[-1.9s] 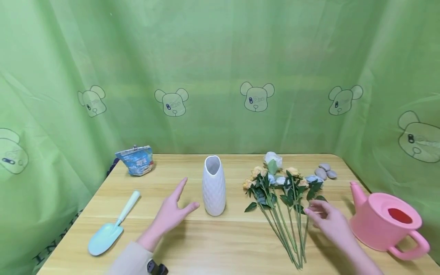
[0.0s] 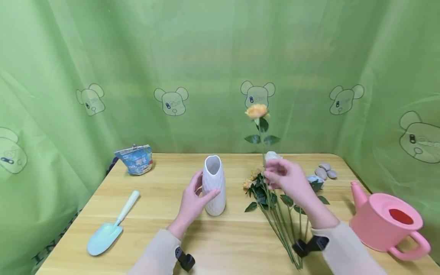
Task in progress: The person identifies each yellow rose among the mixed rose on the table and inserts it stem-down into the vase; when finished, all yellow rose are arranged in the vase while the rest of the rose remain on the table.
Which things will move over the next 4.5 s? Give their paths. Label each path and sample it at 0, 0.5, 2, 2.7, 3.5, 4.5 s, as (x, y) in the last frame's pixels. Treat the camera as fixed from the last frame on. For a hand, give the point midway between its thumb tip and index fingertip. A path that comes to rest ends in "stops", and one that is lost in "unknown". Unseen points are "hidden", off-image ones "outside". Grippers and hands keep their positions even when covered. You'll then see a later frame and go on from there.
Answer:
yellow rose: (257, 112) (231, 53) (201, 149) stops
yellow rose: (256, 173) (256, 173) (256, 173) (256, 173) (259, 171) (259, 144)
right hand: (274, 168) (238, 125) (256, 170) (284, 194) (280, 207) (278, 187)

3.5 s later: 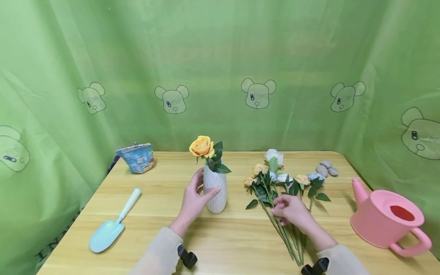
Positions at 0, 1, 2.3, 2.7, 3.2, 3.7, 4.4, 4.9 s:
yellow rose: (261, 169) (260, 142) (247, 48) (232, 73) (218, 103) (214, 130) stops
right hand: (281, 205) (279, 184) (245, 110) (236, 126) (234, 145) (255, 165) (275, 190) (277, 204)

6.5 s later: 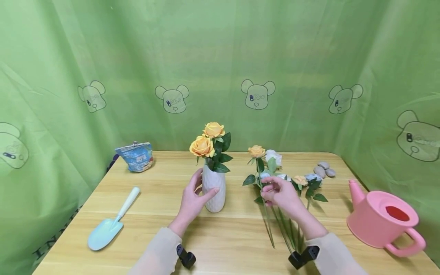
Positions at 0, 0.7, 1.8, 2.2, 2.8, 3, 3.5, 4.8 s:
yellow rose: (257, 151) (292, 100) (265, 97) (261, 110) (253, 107) (243, 108) (242, 113) (242, 113)
right hand: (271, 186) (276, 140) (249, 134) (245, 143) (245, 136) (242, 137) (253, 155) (310, 209)

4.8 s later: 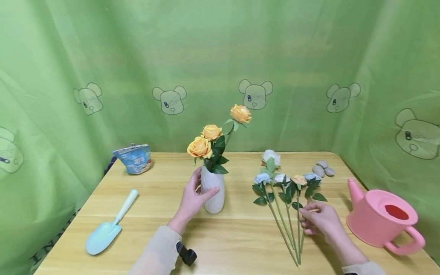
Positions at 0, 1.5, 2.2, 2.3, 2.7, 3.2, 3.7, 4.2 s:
yellow rose: (299, 180) (306, 165) (314, 127) (318, 125) (316, 115) (272, 131) (252, 137) hidden
right hand: (309, 209) (311, 197) (287, 169) (282, 164) (264, 149) (243, 157) (234, 161) unknown

